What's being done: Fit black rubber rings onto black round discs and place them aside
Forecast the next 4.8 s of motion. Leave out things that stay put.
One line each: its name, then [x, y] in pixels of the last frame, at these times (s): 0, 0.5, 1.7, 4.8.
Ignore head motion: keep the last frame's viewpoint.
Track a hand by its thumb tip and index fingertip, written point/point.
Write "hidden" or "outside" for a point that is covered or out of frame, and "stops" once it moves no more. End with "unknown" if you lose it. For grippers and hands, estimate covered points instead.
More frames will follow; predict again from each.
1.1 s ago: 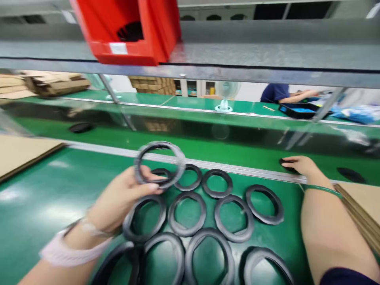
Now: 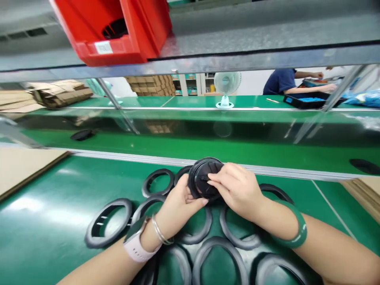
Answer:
black rubber ring: [205, 180] [201, 184] [203, 184] [231, 147]
black round disc: [207, 179] [201, 184] [204, 185] [231, 147]
black rubber ring: [159, 183] [159, 183] [159, 183] [180, 195]
left hand: [206, 200]/[198, 179] [203, 204]/[193, 186] [203, 204]/[192, 187] [184, 178]/[181, 193]
right hand: [209, 178]/[206, 178] [204, 185]/[201, 185] [201, 186]/[202, 186] [291, 150]/[289, 148]

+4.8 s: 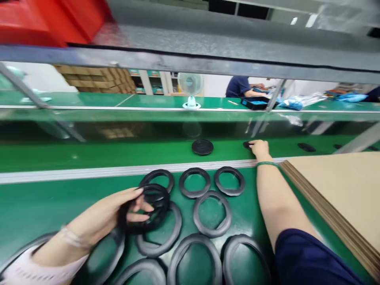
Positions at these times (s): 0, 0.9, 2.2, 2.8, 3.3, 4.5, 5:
black rubber ring: [144, 208] [158, 192] [159, 194] [160, 192] [156, 199] [220, 148] [220, 148]
black round disc: [249, 146] [163, 189] [161, 195] [161, 193] [157, 201] [220, 147] [220, 147]
black rubber ring: [157, 183] [157, 183] [157, 183] [157, 183] [157, 183] [157, 183] [141, 188]
left hand: [146, 188]/[143, 205] [162, 219]/[159, 200] [162, 216]/[152, 196] [164, 216]/[148, 191] [151, 202]/[149, 192] [137, 212]/[150, 201] [146, 203]/[145, 198]
right hand: [251, 146]/[249, 144] [168, 193]/[162, 194] [166, 194]/[157, 192] [168, 178]/[165, 169] [157, 198]/[159, 181] [234, 137]/[233, 137] [247, 140]/[248, 137]

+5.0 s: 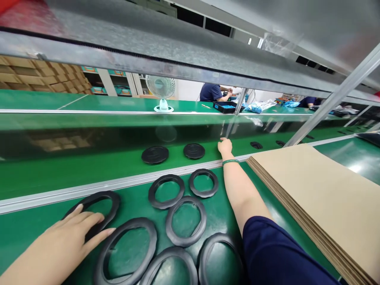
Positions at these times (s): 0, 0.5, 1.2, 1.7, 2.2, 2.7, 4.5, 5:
black rubber ring: [194, 150] [191, 150] [172, 157] stops
black round disc: [194, 150] [191, 150] [172, 156] stops
black rubber ring: [92, 214] [80, 218] [42, 231] outside outside outside hidden outside
right hand: [220, 142]/[220, 139] [189, 150]/[188, 145] [197, 142]/[198, 142] [200, 143]/[200, 143] unknown

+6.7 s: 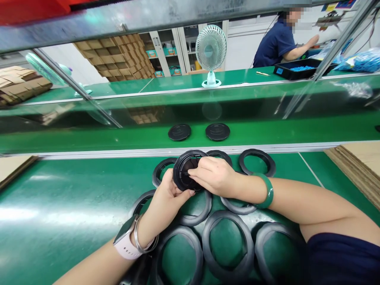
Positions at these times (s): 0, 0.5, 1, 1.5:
left hand: [196, 189]/[186, 173] [195, 190]/[185, 174] [192, 185]/[176, 168] [185, 180]/[178, 165]
right hand: [193, 175]/[191, 174] [191, 175]/[187, 167] [196, 161]/[190, 147] [193, 165]/[198, 162]

